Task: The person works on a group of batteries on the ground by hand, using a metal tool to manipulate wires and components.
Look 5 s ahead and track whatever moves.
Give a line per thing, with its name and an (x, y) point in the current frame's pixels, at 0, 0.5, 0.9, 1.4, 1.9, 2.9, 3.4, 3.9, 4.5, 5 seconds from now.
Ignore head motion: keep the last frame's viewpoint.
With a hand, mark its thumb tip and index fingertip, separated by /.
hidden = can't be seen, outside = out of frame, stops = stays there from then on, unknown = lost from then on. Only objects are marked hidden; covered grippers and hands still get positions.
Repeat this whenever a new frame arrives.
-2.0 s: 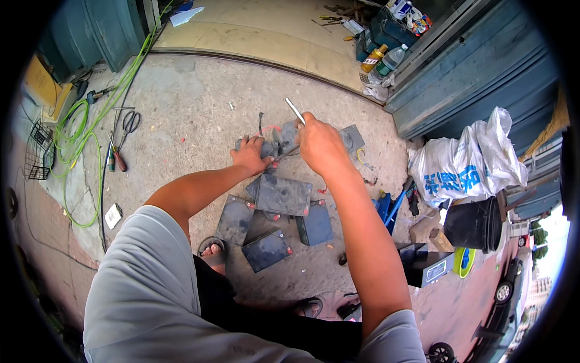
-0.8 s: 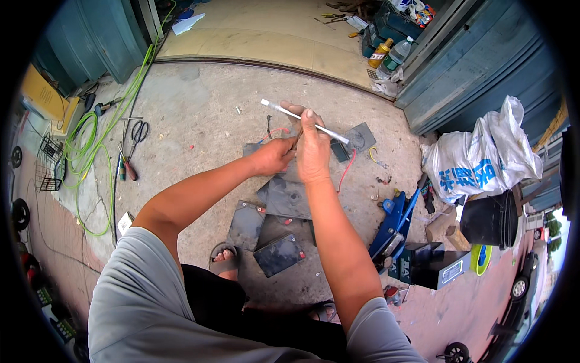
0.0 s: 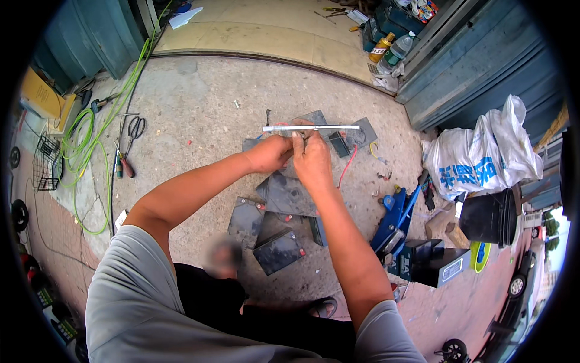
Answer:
metal T-handle socket wrench: (306, 131) (307, 131) (312, 137) (305, 128) (317, 135) (362, 159) (344, 150) (336, 145) (303, 113) (299, 108)
left hand: (291, 155)/(290, 153) (294, 154)/(290, 153) (298, 153)/(292, 153) (293, 152)/(291, 150) (290, 159)/(296, 139) (295, 140)/(294, 132) (299, 138)/(301, 130) (299, 139)/(300, 129) (291, 133)/(299, 127) (288, 136)/(301, 131)
right hand: (296, 134)/(299, 125) (300, 134)/(302, 124) (304, 135)/(305, 128) (295, 134)/(298, 131) (315, 129)/(310, 126) (396, 147)/(383, 140) (363, 135)/(355, 127) (347, 128)/(339, 119) (307, 107)/(314, 101) (297, 112)/(301, 103)

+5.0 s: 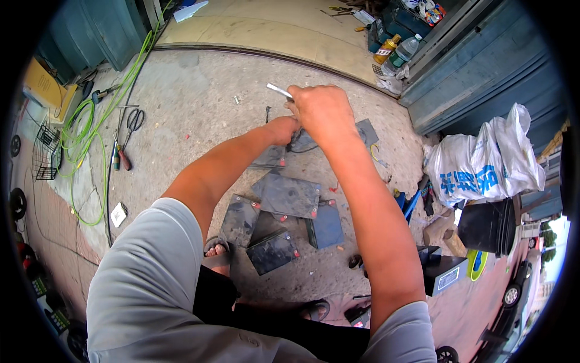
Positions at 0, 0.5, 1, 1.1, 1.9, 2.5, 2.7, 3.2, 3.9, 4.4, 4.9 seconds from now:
metal T-handle socket wrench: (299, 105) (313, 122) (319, 115) (304, 116) (318, 110) (313, 125) (321, 124) (408, 150) (413, 186) (397, 189) (396, 192)
short black jumper wire with red caps: hidden hidden hidden hidden hidden hidden (278, 125) (338, 140) (311, 170) stops
left hand: (288, 135)/(301, 130) (296, 142)/(302, 137) (302, 139)/(301, 137) (299, 138)/(296, 135) (300, 131)/(297, 130) (299, 141)/(295, 131) (293, 147)/(294, 136) (336, 160)/(343, 152) (278, 137)/(282, 132) (277, 150)/(279, 146) (278, 152)/(279, 146)
right hand: (297, 109)/(301, 101) (314, 91)/(300, 101) (305, 111)/(309, 99) (296, 117)/(299, 109) (305, 117)/(308, 104) (306, 120)/(307, 112) (313, 120)/(312, 115) (413, 140)/(411, 131) (451, 184)/(444, 164) (434, 178)/(427, 161) (431, 182)/(424, 164)

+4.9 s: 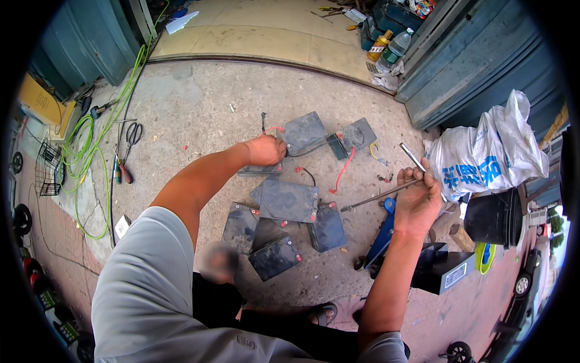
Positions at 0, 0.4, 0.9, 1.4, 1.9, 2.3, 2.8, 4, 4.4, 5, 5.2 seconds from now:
metal T-handle socket wrench: (394, 190) (393, 187) (345, 168) (318, 148) (314, 148) (310, 137) (303, 123) (378, 162) (364, 159) (323, 142) (323, 141)
left hand: (274, 157)/(275, 151) (276, 152)/(281, 149) (284, 146)/(287, 143) (278, 147)/(285, 145) (277, 152)/(286, 148) (279, 154)/(286, 148) (278, 153)/(283, 147) (280, 151)/(284, 144) (288, 140)/(298, 129) (283, 148)/(292, 145) (285, 148)/(292, 145)
right hand: (430, 177)/(421, 159) (438, 170)/(423, 159) (372, 150)/(358, 139) (329, 127)/(319, 119) (323, 127)/(315, 121) (316, 112)/(307, 108) (301, 105)/(297, 105) (407, 159)/(395, 157) (395, 148)/(384, 144) (329, 118)/(325, 120) (329, 118)/(327, 120)

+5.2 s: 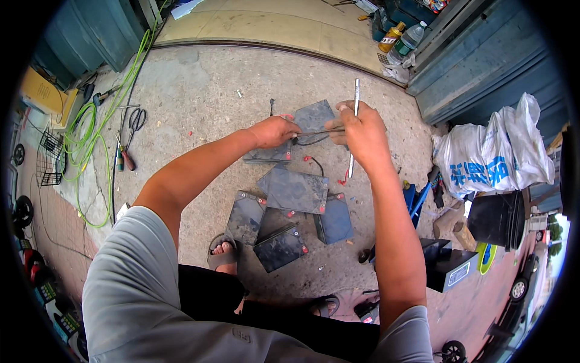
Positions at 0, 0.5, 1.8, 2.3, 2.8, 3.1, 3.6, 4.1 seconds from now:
metal T-handle socket wrench: (335, 131) (307, 105) (303, 100) (305, 105) (324, 113) (367, 139) (428, 171) (438, 185)
longer black jumper wire: (313, 143) (313, 143) hidden hidden (301, 143) (311, 144) (347, 150) (346, 170)
left hand: (294, 136)/(301, 133) (293, 133)/(297, 127) (294, 129)/(297, 124) (289, 126)/(289, 121) (283, 141)/(284, 129) (302, 152)/(301, 141) (356, 171)/(355, 161) (344, 171)/(347, 165)
right hand: (342, 107)/(340, 109) (310, 85)/(316, 81) (296, 104)/(303, 93) (291, 105)/(295, 98) (314, 111)/(314, 111) (388, 124)/(384, 113) (479, 170)/(471, 158) (489, 187)/(486, 183)

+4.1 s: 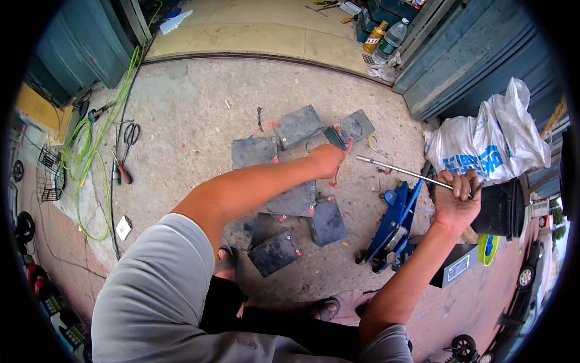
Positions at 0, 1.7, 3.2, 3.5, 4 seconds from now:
metal T-handle socket wrench: (426, 179) (287, 100) (287, 87) (275, 102) (302, 99)
longer black jumper wire: (336, 172) (303, 156) stops
left hand: (333, 174)/(337, 167) (276, 124)/(278, 121) (293, 154)/(281, 127) (289, 140)/(284, 117) (284, 123)/(286, 119)
right hand: (479, 177)/(476, 172) (290, 80)/(296, 70) (295, 82)/(287, 81) (275, 78)/(264, 65) (284, 97)/(286, 89)

